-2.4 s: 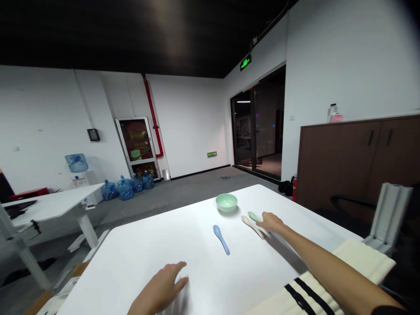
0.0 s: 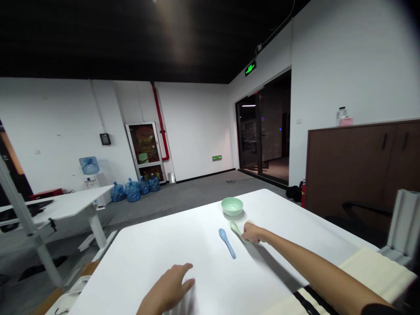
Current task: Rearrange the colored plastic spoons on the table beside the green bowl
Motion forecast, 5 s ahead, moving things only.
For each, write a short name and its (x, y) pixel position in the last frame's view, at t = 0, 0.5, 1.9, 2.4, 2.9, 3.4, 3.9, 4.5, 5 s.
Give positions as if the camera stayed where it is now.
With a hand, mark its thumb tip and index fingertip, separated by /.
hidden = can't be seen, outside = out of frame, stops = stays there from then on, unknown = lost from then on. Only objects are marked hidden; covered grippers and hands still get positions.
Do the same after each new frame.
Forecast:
beige plastic spoon: (259, 229) (259, 229) (259, 229) (259, 229) (259, 229) (259, 229) (259, 229) (259, 229) (254, 220)
left hand: (193, 281)/(192, 267) (193, 281)/(192, 268) (193, 282)/(192, 268) (191, 272)/(189, 259) (191, 269)/(189, 257) (193, 271)/(191, 260) stops
right hand: (245, 239)/(248, 240) (245, 243)/(249, 244) (246, 233)/(248, 230) (249, 221)/(248, 207) (247, 226)/(247, 211) (249, 226)/(248, 213) (251, 222)/(251, 211) (256, 223)/(262, 222) (260, 225)/(260, 224)

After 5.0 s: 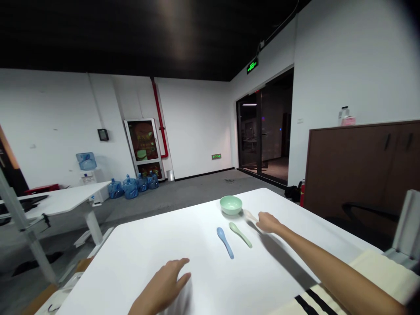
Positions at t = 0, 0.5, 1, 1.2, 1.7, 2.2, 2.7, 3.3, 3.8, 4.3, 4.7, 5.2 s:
beige plastic spoon: (253, 220) (234, 203) (233, 207) (235, 209) (235, 209) (235, 209) (233, 207) (232, 203) (225, 214) (215, 239) (216, 240) (218, 243)
right hand: (259, 224)/(259, 223) (235, 204)/(238, 203) (232, 205)/(237, 208) (236, 203)/(240, 205) (247, 229)/(248, 214) (245, 217)/(247, 214) (234, 205)/(237, 204) (233, 204)/(236, 204) (229, 219)/(233, 225) (221, 247)/(222, 246) (220, 250)/(222, 246) (228, 248)/(226, 240)

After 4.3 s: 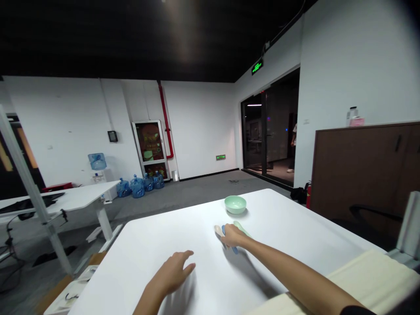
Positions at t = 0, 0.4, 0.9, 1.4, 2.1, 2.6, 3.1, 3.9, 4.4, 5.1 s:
blue plastic spoon: (230, 240) (230, 240) (232, 233) (251, 214) (262, 218) stops
right hand: (226, 242)/(228, 242) (225, 246)/(227, 242) (233, 244)/(231, 237) (254, 220)/(256, 220) (265, 225)/(266, 223) (253, 210)/(258, 209) (249, 227)/(249, 210) (249, 227)/(250, 211) (244, 223)/(245, 219) (225, 243)/(228, 241)

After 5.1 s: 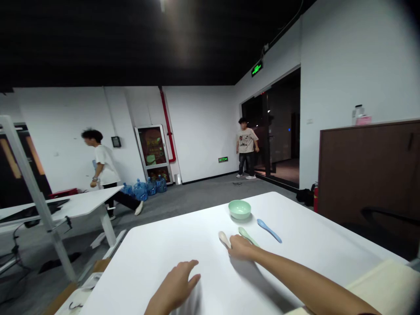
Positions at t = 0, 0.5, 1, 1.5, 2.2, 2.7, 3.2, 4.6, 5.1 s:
beige plastic spoon: (226, 242) (241, 207) (242, 210) (244, 212) (244, 212) (244, 212) hidden (242, 239) (243, 242)
right hand: (231, 251)/(233, 249) (242, 208)/(245, 210) unknown

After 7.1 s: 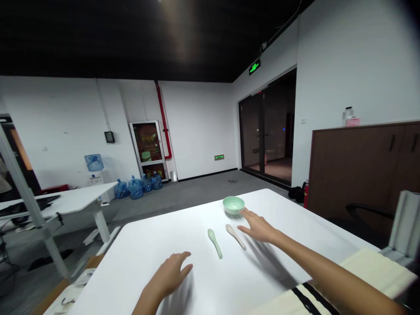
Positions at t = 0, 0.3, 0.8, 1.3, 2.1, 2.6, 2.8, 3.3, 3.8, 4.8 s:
beige plastic spoon: (236, 236) (236, 236) (236, 236) (234, 233) (235, 202) (234, 207) (237, 210) (237, 210) (237, 210) (235, 207)
right hand: (240, 228)/(239, 211) (247, 232)/(247, 214) (245, 226)/(246, 219) (237, 241)/(241, 238) (234, 203)/(239, 203) (234, 205)/(238, 206) (234, 201)/(239, 206) (241, 227)/(242, 211) (241, 230)/(242, 215) (233, 208)/(237, 205)

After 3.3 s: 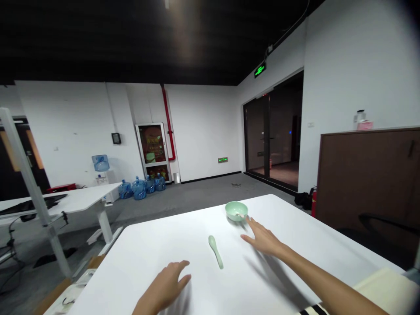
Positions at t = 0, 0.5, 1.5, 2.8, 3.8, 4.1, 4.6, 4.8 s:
beige plastic spoon: (241, 217) (241, 217) (238, 212) (271, 228) stops
blue plastic spoon: (259, 227) (259, 227) (259, 227) (259, 227) (250, 236) (249, 238) stops
right hand: (243, 235)/(246, 217) (244, 238)/(246, 222) (236, 214)/(240, 210) (276, 234)/(277, 234) (252, 241)/(256, 242) (250, 244)/(255, 245) (249, 242)/(255, 245) (245, 226)/(253, 233)

